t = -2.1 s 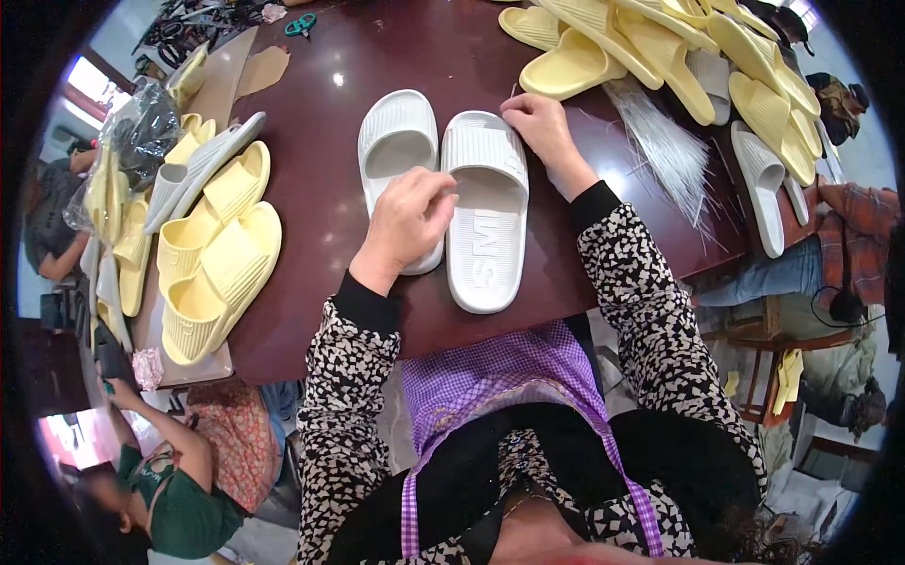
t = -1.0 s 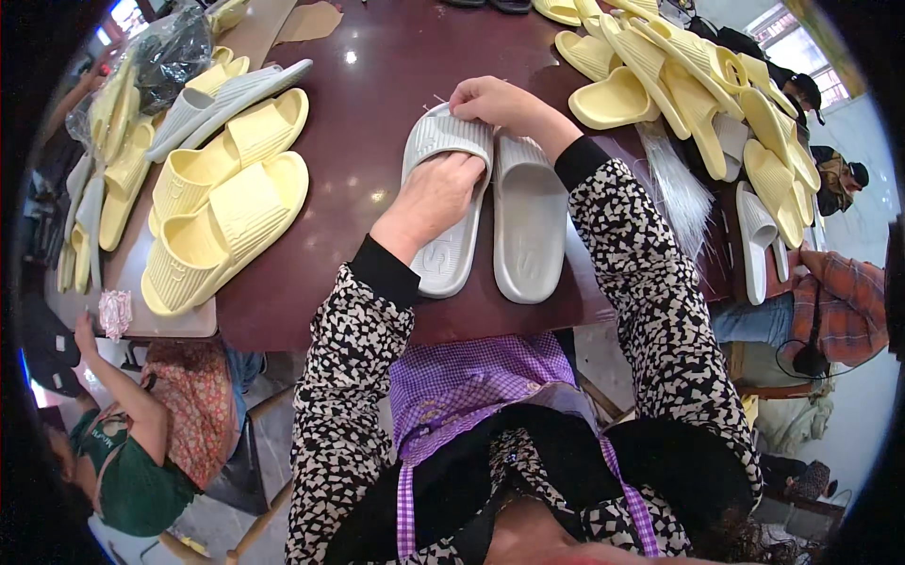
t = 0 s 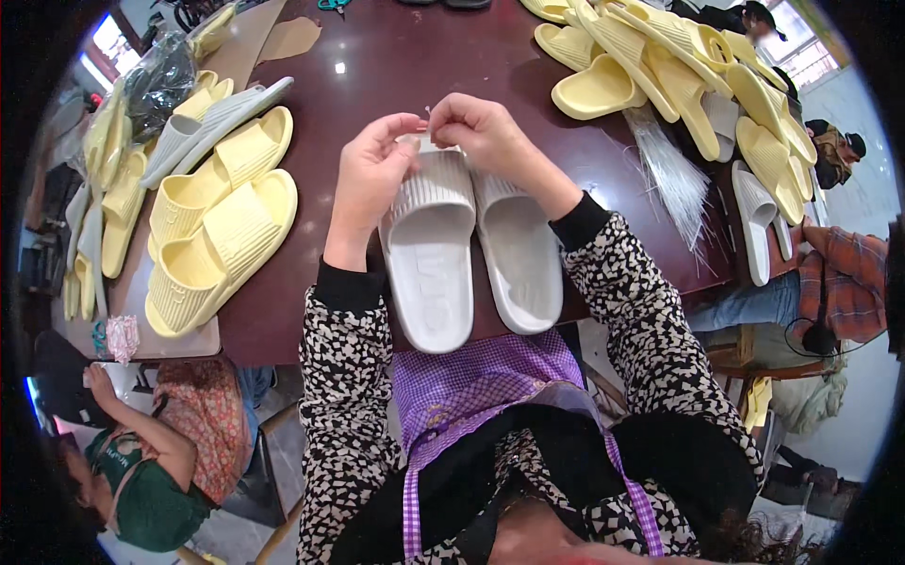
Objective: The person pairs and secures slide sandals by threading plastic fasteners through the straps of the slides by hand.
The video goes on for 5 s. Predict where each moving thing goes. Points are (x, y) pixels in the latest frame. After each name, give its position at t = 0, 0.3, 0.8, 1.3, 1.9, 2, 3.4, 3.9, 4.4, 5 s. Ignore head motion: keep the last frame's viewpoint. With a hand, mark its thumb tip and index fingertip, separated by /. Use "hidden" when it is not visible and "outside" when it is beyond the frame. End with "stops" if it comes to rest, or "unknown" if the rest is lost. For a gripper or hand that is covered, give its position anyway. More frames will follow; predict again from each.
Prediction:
light grey slide sandal: (428, 240) (437, 252) (436, 250) (434, 250) (432, 251) (432, 251) (420, 243) (474, 241) (776, 71) (786, 83)
light grey slide sandal: (515, 237) (515, 237) (515, 237) (515, 237) (515, 237) (515, 237) (560, 205) (594, 179) (778, 39) (811, 101)
clear plastic fastener: (427, 120) (426, 138) (431, 130) (423, 141) (421, 143) (421, 144) (420, 144) (426, 140) hidden hidden
left hand: (414, 141)/(420, 123) (427, 151)/(431, 146) (418, 143)/(423, 145) (414, 140)/(417, 142) (415, 143)/(419, 141) (415, 143)/(418, 141) (346, 144)/(345, 134) (336, 143)/(337, 134) (344, 145)/(344, 137) (366, 142)/(362, 133)
right hand: (439, 129)/(433, 129) (442, 135)/(434, 133) (455, 137)/(452, 133) (452, 148)/(452, 149) (448, 148)/(448, 152) (448, 147)/(447, 152) (456, 234)/(473, 217) (498, 202)/(508, 199) (787, 65)/(785, 61) (684, 120)/(673, 100)

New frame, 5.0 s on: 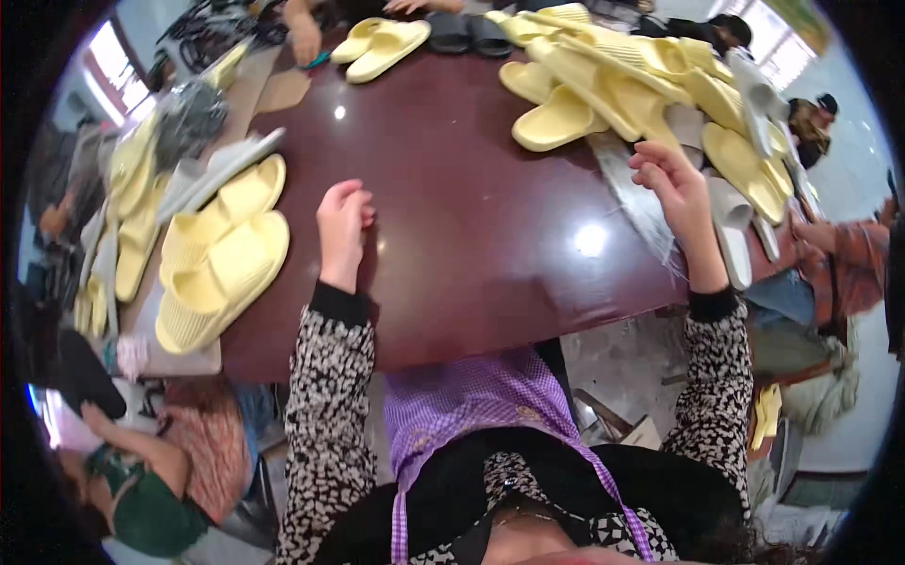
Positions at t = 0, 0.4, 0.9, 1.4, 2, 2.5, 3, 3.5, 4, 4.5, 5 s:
yellow slide sandal: (238, 271) (238, 271) (238, 271) (238, 271) (235, 281) (432, 197) (470, 171) (467, 166) (484, 156) (511, 214) (479, 212)
yellow slide sandal: (198, 304) (198, 304) (198, 304) (198, 304) (194, 326) (376, 197) (407, 184) (386, 179) (343, 165) (313, 244) (433, 236)
left hand: (363, 191)/(360, 183) (363, 189)/(364, 180) (361, 192)/(361, 183) (367, 191)/(367, 182) (232, 291)/(210, 285) (408, 235)/(381, 206) (368, 185)/(332, 173) (358, 181)/(324, 164) (298, 186)/(259, 177) (277, 224)/(278, 177) (466, 206)/(481, 180)
right hand: (652, 164)/(642, 145) (833, 324)/(681, 80) (847, 353)/(771, 158) (786, 293)/(657, 133) (496, 185)/(481, 186) (484, 193)/(471, 190) (514, 161)/(500, 159) (507, 160)/(496, 158) (522, 150)/(510, 148) (551, 144)/(537, 150) (538, 145)/(532, 142)

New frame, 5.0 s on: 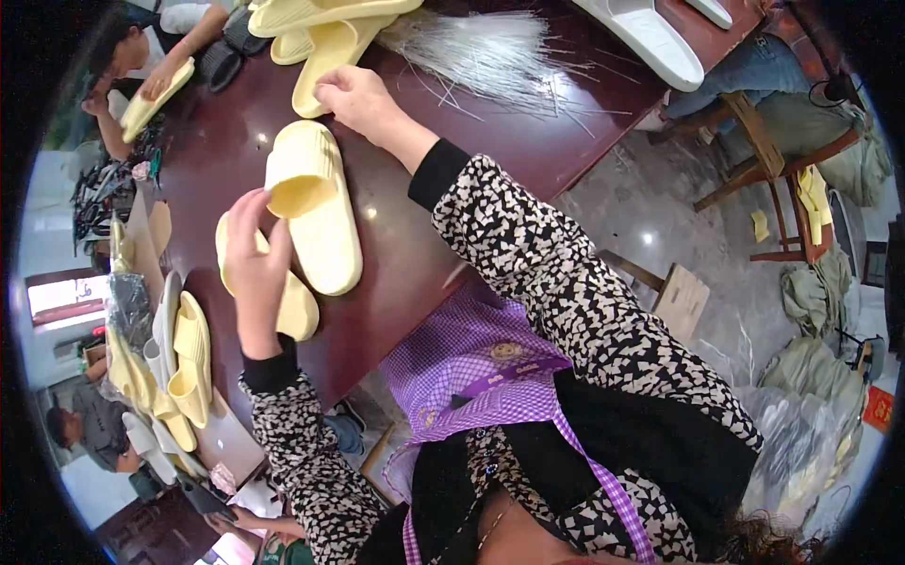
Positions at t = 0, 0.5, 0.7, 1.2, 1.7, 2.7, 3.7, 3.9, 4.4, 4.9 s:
yellow slide sandal: (269, 278) (248, 271) stops
clear plastic fastener: hidden hidden hidden hidden hidden hidden (335, 311) (342, 344) (318, 266) (307, 184)
left hand: (278, 225)/(267, 195) (301, 242)/(294, 220) (291, 244)/(283, 227) (285, 247)/(278, 233) (287, 244)/(280, 231) (283, 250)/(272, 236) (279, 348)/(291, 340) (294, 351)/(305, 343) (297, 304)/(308, 297) (281, 244)/(290, 238)
right hand: (315, 91)/(318, 89) (362, 48)/(363, 42) (445, 13)/(441, 7) (521, 10)/(521, 6) (570, 45)/(569, 41) (657, 162)/(652, 158) (376, 221)/(362, 227) (342, 252)/(338, 251) (327, 220)/(323, 219) (319, 153)/(304, 151)

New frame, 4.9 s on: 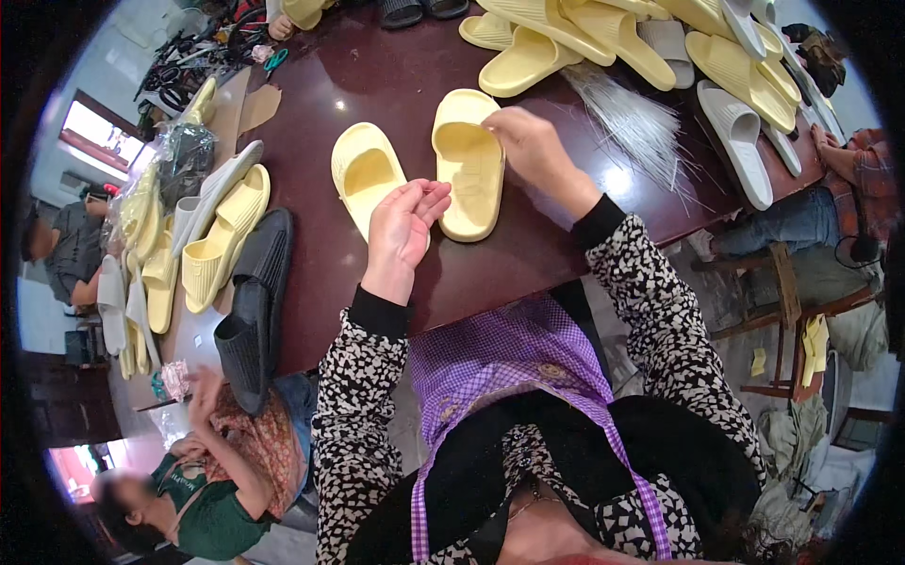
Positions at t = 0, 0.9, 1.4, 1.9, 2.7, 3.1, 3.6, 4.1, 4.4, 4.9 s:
yellow slide sandal: (468, 165) (457, 196) (455, 203) (455, 203) (455, 203) (455, 203) (455, 203) (475, 245) stops
yellow slide sandal: (375, 186) (375, 186) (375, 186) (375, 186) (372, 185) (378, 187) (378, 192) (404, 238) (411, 234) (411, 234)
clear plastic fastener: (474, 148) (448, 102) (439, 105) (444, 99) (380, 107) (379, 114) (388, 105) (422, 112) (428, 115) (427, 137)
left hand: (414, 184)/(426, 184) (411, 187)/(424, 187) (418, 215)/(428, 210) (389, 179)/(392, 176) (376, 153)/(381, 149) (382, 155)/(385, 144) (379, 178)/(385, 168) (425, 138)/(432, 134) (418, 139)/(423, 140) (414, 139)/(421, 138)
right hand: (500, 131)/(489, 120) (451, 118)/(461, 117) (452, 116)/(455, 115) (455, 114)/(454, 113) (395, 110)/(393, 108) (391, 114)/(388, 112) (404, 111)/(401, 108) (429, 128)/(427, 130) (442, 127)/(439, 124) (447, 143)/(445, 144)

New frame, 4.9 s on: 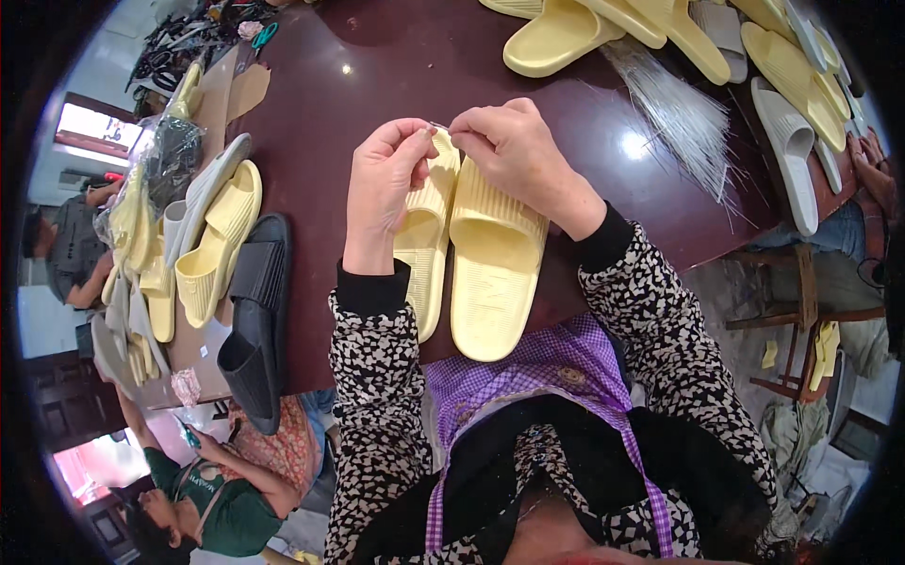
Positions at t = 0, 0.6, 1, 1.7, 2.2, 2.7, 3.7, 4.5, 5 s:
yellow slide sandal: (496, 257) (496, 257) (496, 257) (496, 257) (496, 257) (496, 257) (513, 212) (598, 85) hidden
yellow slide sandal: (423, 237) (422, 238) (422, 239) (421, 241) (421, 241) (422, 242) (426, 211) (551, 159) hidden
clear plastic fastener: (438, 127) (440, 132) (442, 134) (441, 136) (440, 140) (438, 142) (473, 112) hidden hidden
left hand: (424, 130)/(432, 129) (421, 134)/(435, 131) (424, 138)/(438, 136) (425, 137)/(439, 140) (425, 143)/(434, 146) (425, 145)/(438, 145) (361, 157)/(371, 159) (386, 151)/(395, 155) (395, 153)/(404, 156)
right hand: (462, 137)/(460, 137) (463, 136)/(461, 132) (464, 135)/(461, 132) (463, 138)/(459, 139) (459, 141)/(455, 144) (455, 145)/(451, 148) (457, 226)/(471, 215) (565, 114)/(572, 114) outside

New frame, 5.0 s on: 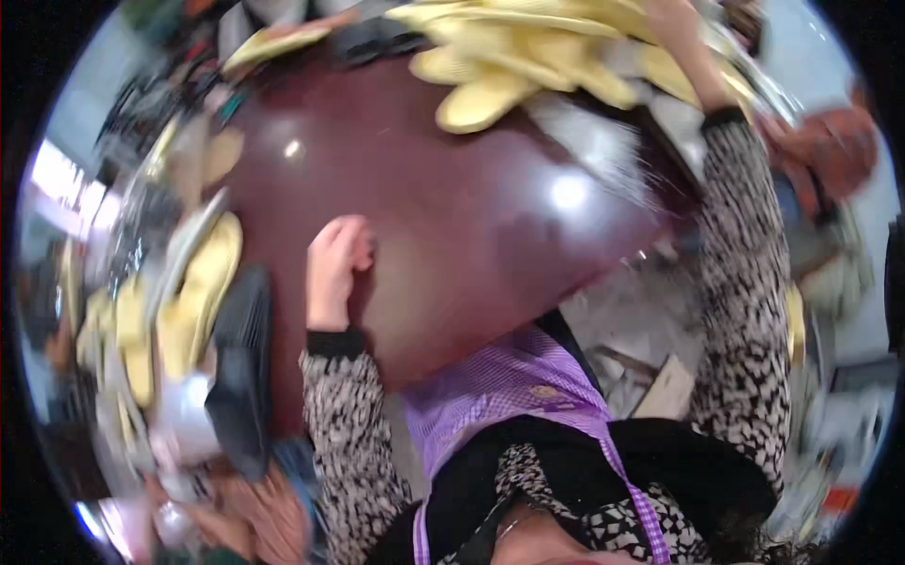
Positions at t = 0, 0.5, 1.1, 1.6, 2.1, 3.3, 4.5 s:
black slide sandal: (243, 339) (243, 339) (249, 331) (257, 338) (403, 251) (433, 221) (459, 233)
black slide sandal: (240, 410) (240, 410) (230, 393) (279, 420) (318, 296) (349, 268) (361, 281)
left hand: (355, 221)/(363, 224) (297, 285)/(291, 281) (232, 376)/(212, 367) (265, 368)/(251, 369) (374, 223)/(373, 206) (277, 308)/(281, 295) (279, 203)/(283, 195)
right hand: (627, 16)/(626, 3) (491, 135)/(478, 116) (476, 173)/(466, 164) (468, 184)/(461, 178) (460, 218)/(439, 190) (475, 170)/(460, 157) (453, 112)/(446, 104)

